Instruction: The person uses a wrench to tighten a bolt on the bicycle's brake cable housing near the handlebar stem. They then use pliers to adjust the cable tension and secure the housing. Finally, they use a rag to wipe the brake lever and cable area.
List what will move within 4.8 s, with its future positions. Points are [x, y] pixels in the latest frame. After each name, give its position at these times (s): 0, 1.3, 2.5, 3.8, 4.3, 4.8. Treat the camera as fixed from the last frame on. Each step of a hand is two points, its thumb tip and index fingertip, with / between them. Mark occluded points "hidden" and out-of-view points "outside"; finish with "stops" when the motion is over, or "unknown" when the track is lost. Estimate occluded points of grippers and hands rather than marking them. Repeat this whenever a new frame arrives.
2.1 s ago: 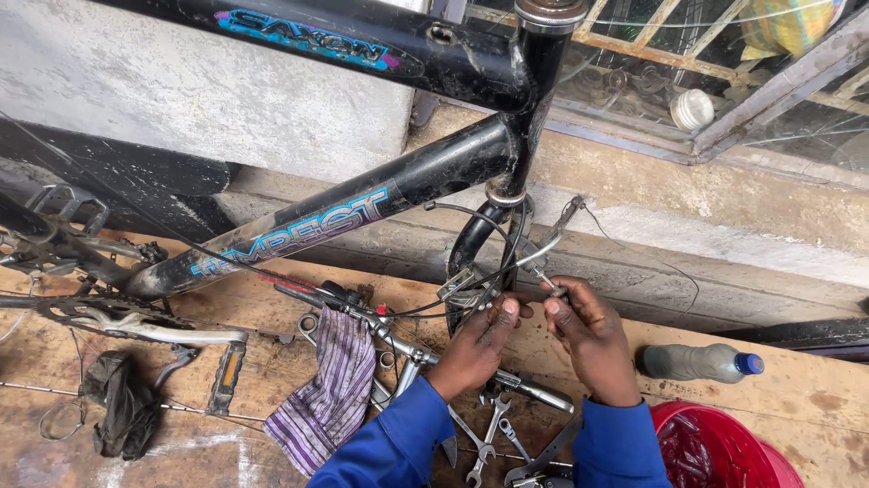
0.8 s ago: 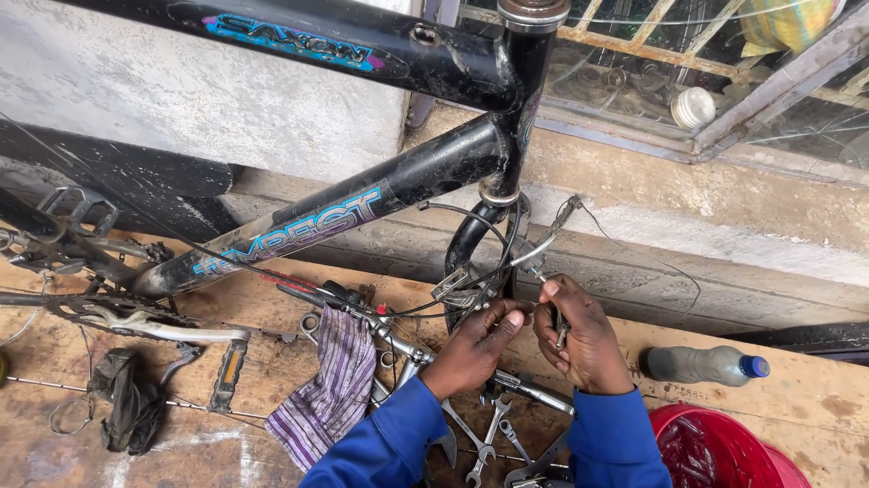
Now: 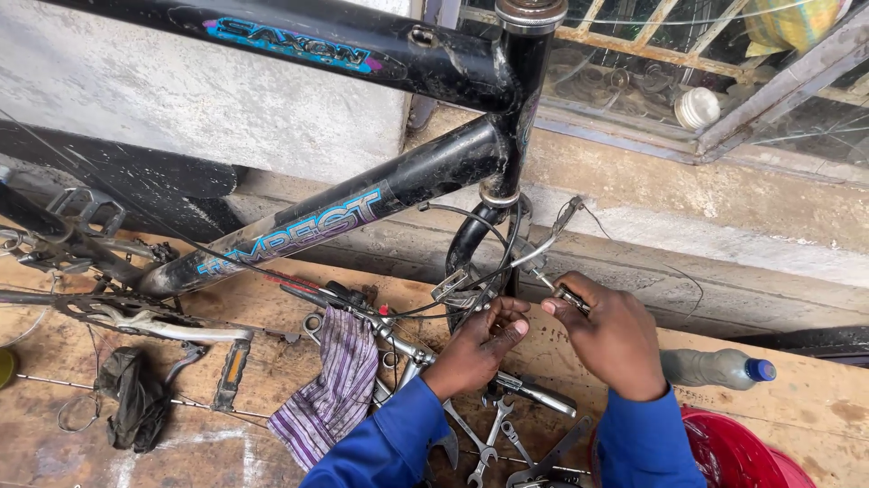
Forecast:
left hand: [521, 323]/[527, 310] [527, 329]/[530, 313] [522, 302]/[541, 316] [524, 306]/[537, 325] [520, 308]/[531, 322] [530, 317]/[531, 325]

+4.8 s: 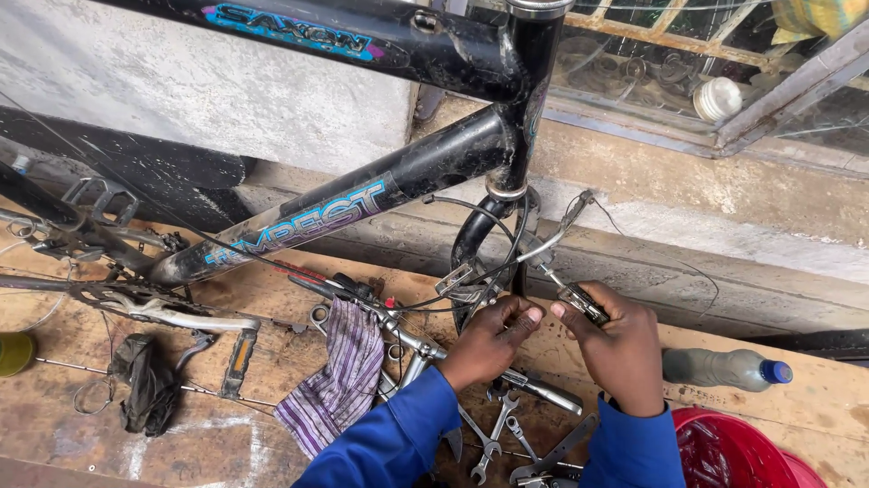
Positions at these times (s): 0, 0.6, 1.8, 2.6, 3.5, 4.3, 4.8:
right hand: [554, 304]/[555, 296] [585, 301]/[555, 308] [581, 301]/[541, 304] [587, 306]/[549, 314] [596, 300]/[565, 323] [643, 295]/[574, 366] [572, 314]/[587, 290]

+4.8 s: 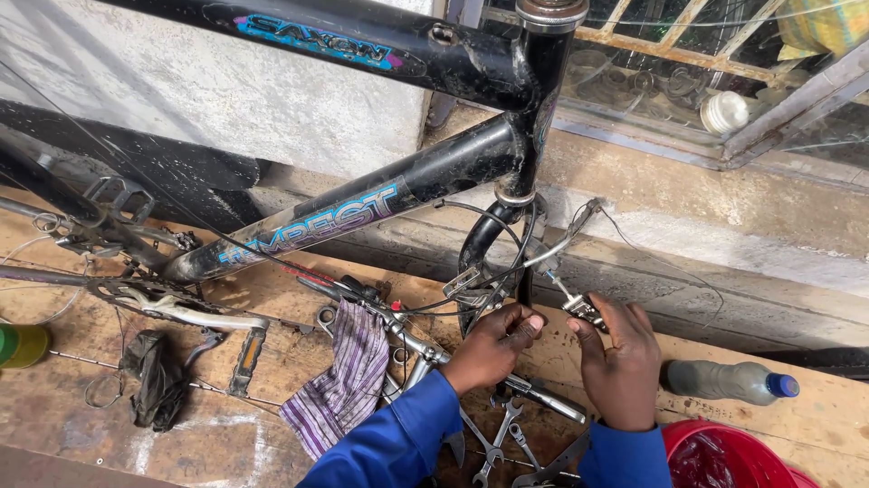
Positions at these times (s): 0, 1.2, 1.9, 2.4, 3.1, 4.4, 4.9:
left hand: [542, 322]/[539, 334] [579, 317]/[588, 288] [566, 291]/[571, 288] [566, 286]/[571, 292] [565, 292]/[571, 291] [564, 289]/[569, 290] [564, 288]/[564, 287]
right hand: [575, 321]/[590, 297] [579, 324]/[568, 329] [587, 315]/[577, 323] [593, 315]/[608, 351] [597, 316]/[591, 303] [592, 311]/[583, 299] [633, 303]/[554, 322]

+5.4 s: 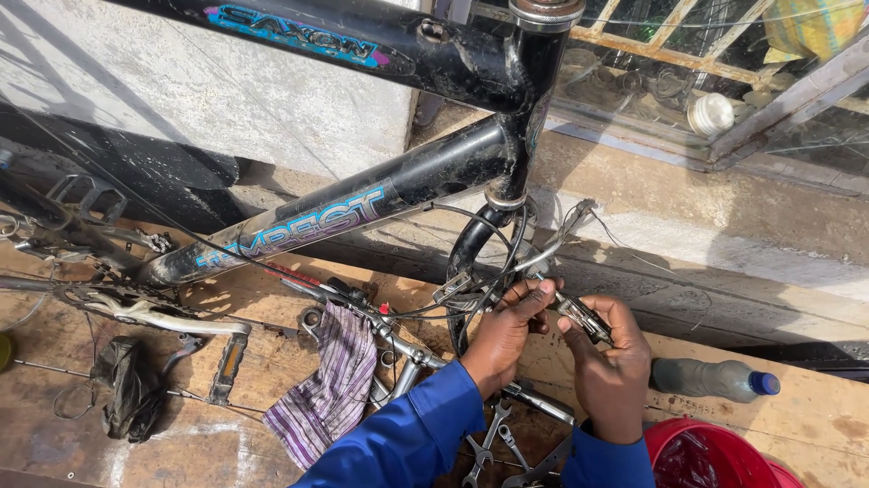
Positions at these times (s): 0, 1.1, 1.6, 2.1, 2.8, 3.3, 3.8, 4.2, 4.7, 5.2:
left hand: [550, 287]/[559, 286] [546, 283]/[556, 284] [543, 284]/[562, 274] [549, 286]/[549, 301] [546, 288]/[553, 283] [548, 286]/[550, 298] [545, 293]/[552, 279] stops
right hand: [564, 319]/[578, 306] [622, 301]/[569, 364] [570, 322]/[576, 300] [586, 309]/[558, 312] [569, 313]/[579, 292] [619, 303]/[559, 319] [592, 310]/[570, 320] [575, 323]/[572, 289] [579, 314]/[585, 294] [571, 316]/[576, 302]

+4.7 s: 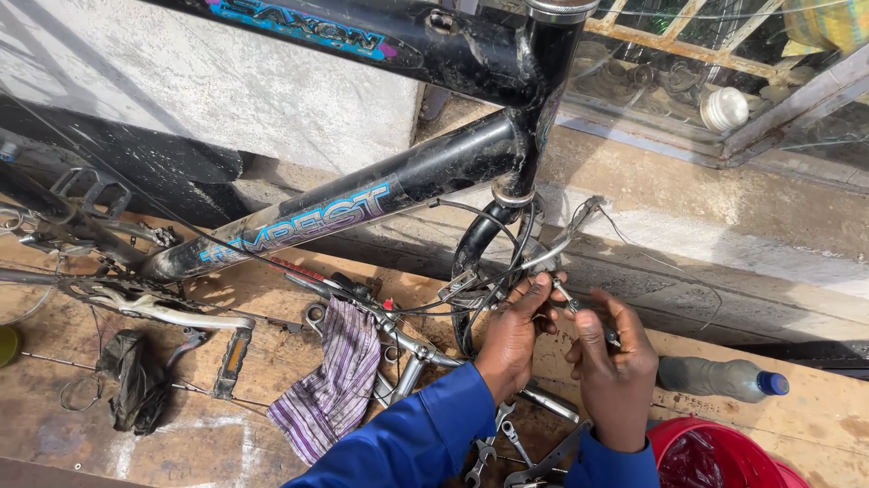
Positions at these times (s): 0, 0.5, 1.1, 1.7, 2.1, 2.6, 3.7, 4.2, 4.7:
folding hex key multi-tool: [587, 317] [588, 321] [585, 319] [554, 337] [567, 323] [563, 356] hidden hidden hidden
left hand: [546, 278]/[561, 277] [547, 280]/[564, 275] [549, 279]/[564, 276] [553, 289]/[567, 287] [553, 292]/[568, 292] [522, 291]/[534, 291] [489, 413]/[471, 422] [532, 337]/[533, 320] [533, 300]/[530, 314]
right hand: [585, 315]/[590, 293] [577, 316]/[582, 302] [576, 316]/[583, 303] [553, 323]/[558, 310] [555, 327]/[556, 331] [556, 350]/[556, 370] [499, 424]/[496, 416] [550, 338]/[550, 325] [527, 254]/[552, 242]

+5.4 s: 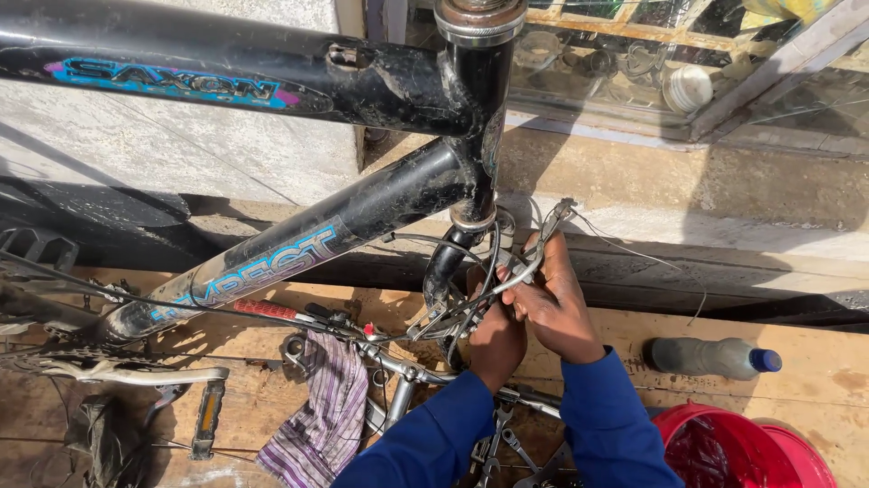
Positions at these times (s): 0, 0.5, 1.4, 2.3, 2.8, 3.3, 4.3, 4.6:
silver V-brake arm with pad: [539, 244] [534, 246] [539, 258] [544, 390] outside outside outside outside
left hand: [523, 317]/[515, 318] [513, 321]/[502, 320] [515, 322]/[504, 324] [524, 361]/[532, 348] outside/[382, 438] outside outside outside
right hand: [502, 271]/[523, 255] [502, 271]/[521, 254] [511, 283]/[522, 272] [546, 430]/[513, 417] outside outside outside outside

